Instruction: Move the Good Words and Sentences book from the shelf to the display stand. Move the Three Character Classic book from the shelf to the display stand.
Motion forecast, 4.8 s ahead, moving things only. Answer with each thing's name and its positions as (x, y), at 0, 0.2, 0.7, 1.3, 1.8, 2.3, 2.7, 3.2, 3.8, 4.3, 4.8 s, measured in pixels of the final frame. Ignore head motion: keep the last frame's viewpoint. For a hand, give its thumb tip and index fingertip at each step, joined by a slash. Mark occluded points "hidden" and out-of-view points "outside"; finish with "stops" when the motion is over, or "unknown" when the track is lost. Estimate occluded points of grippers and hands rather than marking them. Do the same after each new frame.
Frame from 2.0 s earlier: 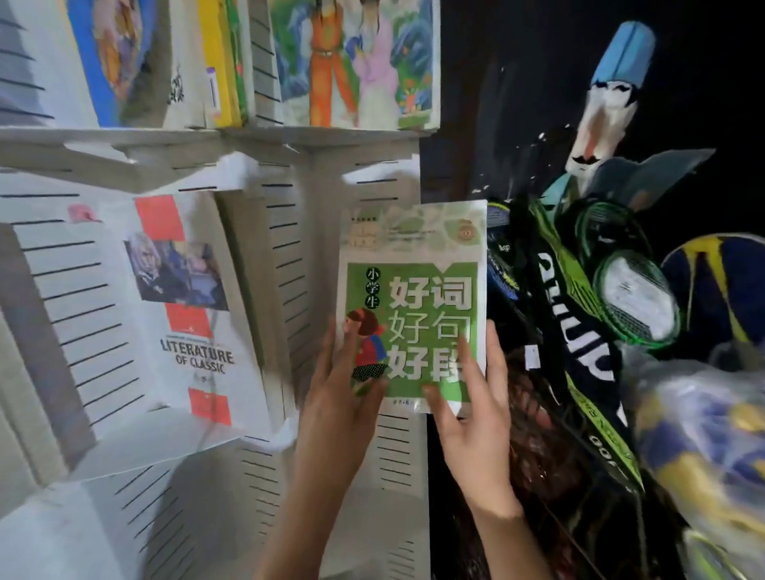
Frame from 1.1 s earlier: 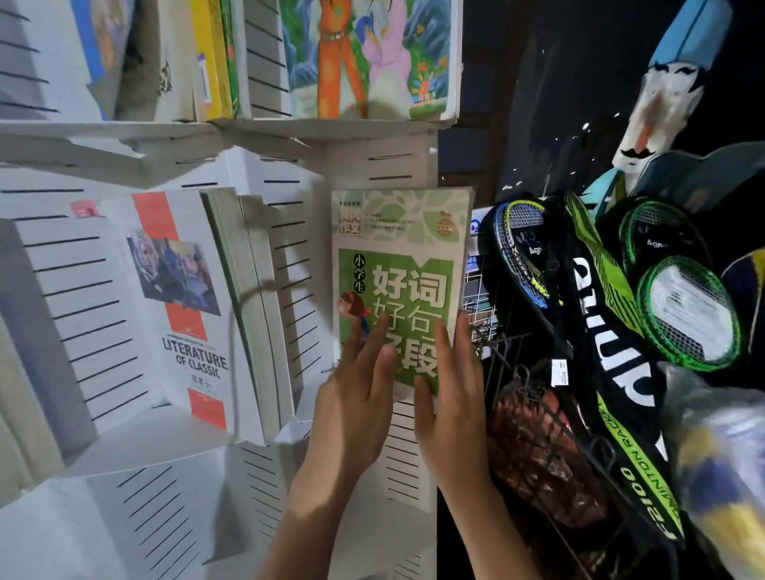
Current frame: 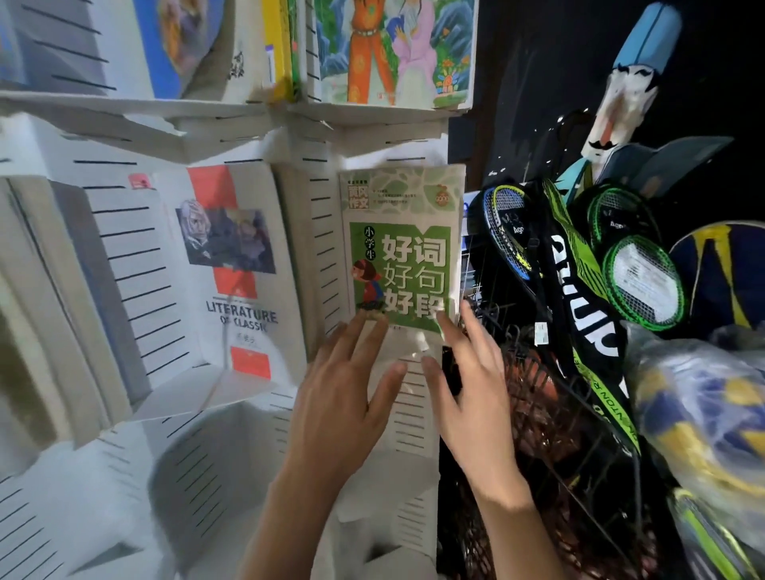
left hand: (402, 358)/(387, 312) (367, 409)/(360, 353) outside/(165, 483) unknown
right hand: (426, 357)/(438, 308) (400, 394)/(415, 336) outside/(277, 480) unknown

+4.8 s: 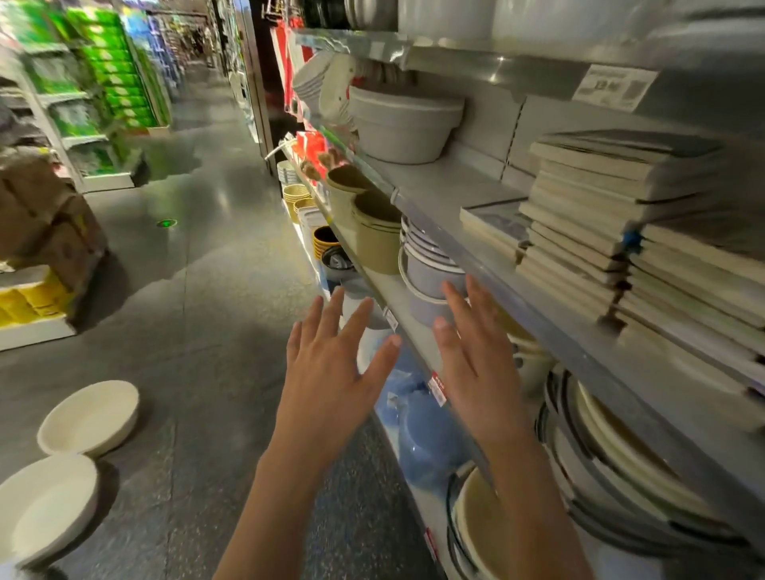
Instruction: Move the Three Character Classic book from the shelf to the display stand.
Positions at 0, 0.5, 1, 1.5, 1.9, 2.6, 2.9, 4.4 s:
white and blue Three Character Classic book bundle: (497, 225) (497, 225) (497, 225) (497, 225) (511, 212) (490, 207) (492, 208) (413, 185)
left hand: (394, 338)/(372, 289) (384, 230)/(388, 212) (413, 202)/(428, 197) (463, 199)/(472, 193) (487, 216)/(490, 214) (466, 211)/(478, 201) (472, 210)/(482, 200) (382, 203)/(399, 180)
right hand: (444, 318)/(446, 277) (425, 230)/(441, 217) (439, 219)/(470, 216) (478, 229)/(505, 233) (485, 235)/(515, 238) (479, 219)/(510, 227) (479, 224)/(510, 229) (388, 212)/(412, 211)

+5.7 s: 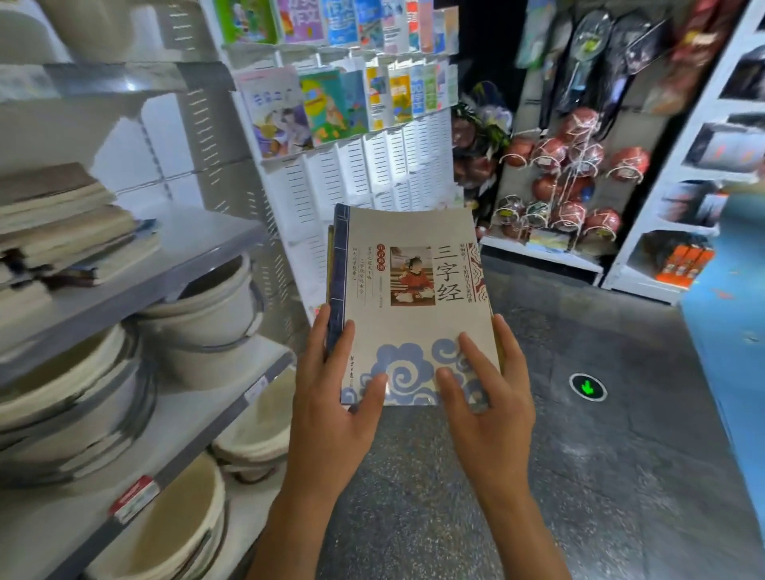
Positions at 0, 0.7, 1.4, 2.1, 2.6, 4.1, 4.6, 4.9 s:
white and blue Three Character Classic book bundle: (409, 305) (451, 185) (402, 178) (330, 190) (310, 194) stops
left hand: (379, 370)/(349, 314) (438, 210)/(420, 188) (409, 195)/(387, 184) (334, 202)/(316, 197) (321, 211)/(294, 200) (315, 188)/(303, 184) (307, 189)/(297, 185) unknown
right hand: (443, 371)/(460, 330) (469, 216)/(478, 199) (422, 197)/(421, 181) (350, 197)/(343, 183) (334, 197)/(328, 186) (326, 212)/(318, 193) (321, 203)/(316, 176) unknown

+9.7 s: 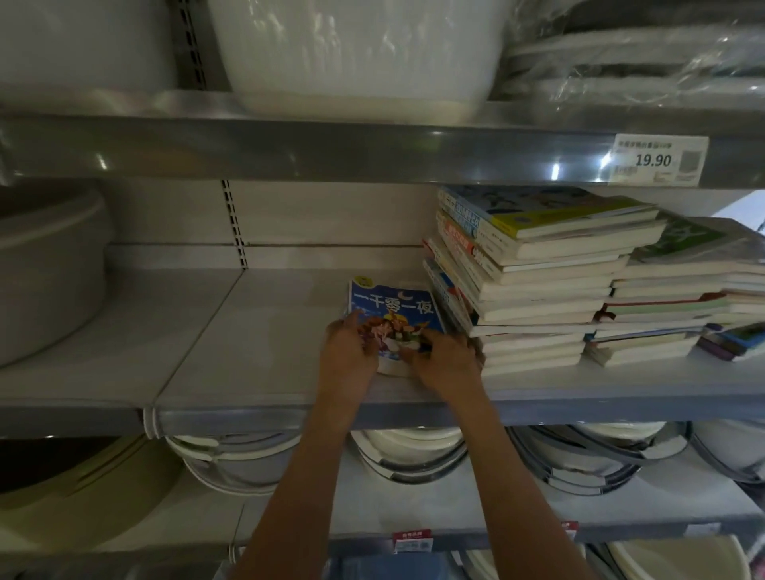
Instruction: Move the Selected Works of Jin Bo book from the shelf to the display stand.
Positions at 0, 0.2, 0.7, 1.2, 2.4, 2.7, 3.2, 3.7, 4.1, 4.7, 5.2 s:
light blue and yellow Selected Works of Jin Bo book: (544, 209) (544, 209) (544, 209) (544, 209) (534, 242) (473, 310) (465, 427) (569, 570) outside hidden hidden
dark blue One Thousand and One Nights book: (394, 321) (388, 314) (370, 314) (412, 319) (436, 321) (402, 389) hidden hidden hidden hidden hidden
left hand: (370, 342)/(363, 316) (354, 338)/(347, 307) (337, 351)/(300, 310) (390, 368)/(362, 329) (398, 341)/(387, 315) (380, 371)/(394, 341) (407, 512)/(375, 453) outside outside unknown
right hand: (400, 348)/(417, 327) (413, 344)/(416, 316) (409, 350)/(421, 316) (507, 341)/(525, 290) (514, 305)/(515, 283) (464, 432)/(449, 394) (593, 536)/(540, 461) outside outside unknown

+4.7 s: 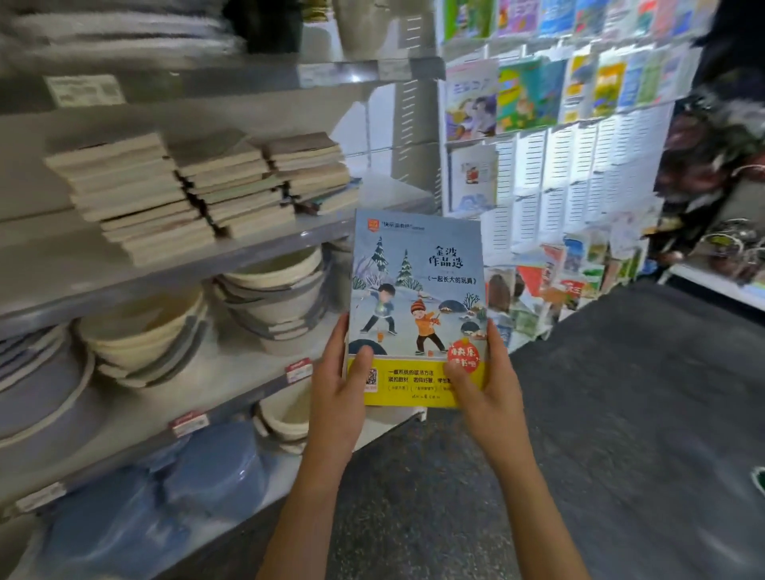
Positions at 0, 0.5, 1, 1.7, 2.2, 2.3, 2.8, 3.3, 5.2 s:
light blue and yellow Selected Works of Jin Bo book: (416, 309) (604, 277) (656, 242) (668, 176) (642, 162) (633, 162) (572, 158) (532, 168) (508, 170)
left hand: (372, 345)/(352, 311) (600, 300)/(556, 264) (663, 252)/(633, 221) (676, 174)/(647, 161) (652, 168)/(637, 152) (643, 169)/(628, 153) (585, 159)/(562, 152) (534, 180)/(518, 166) (513, 159)/(500, 162)
right hand: (448, 360)/(486, 312) (639, 312)/(693, 272) (683, 270)/(724, 238) (693, 187)/(712, 171) (672, 167)/(678, 151) (662, 168)/(669, 150) (592, 161)/(597, 143) (552, 170)/(559, 151) (525, 169)/(527, 154)

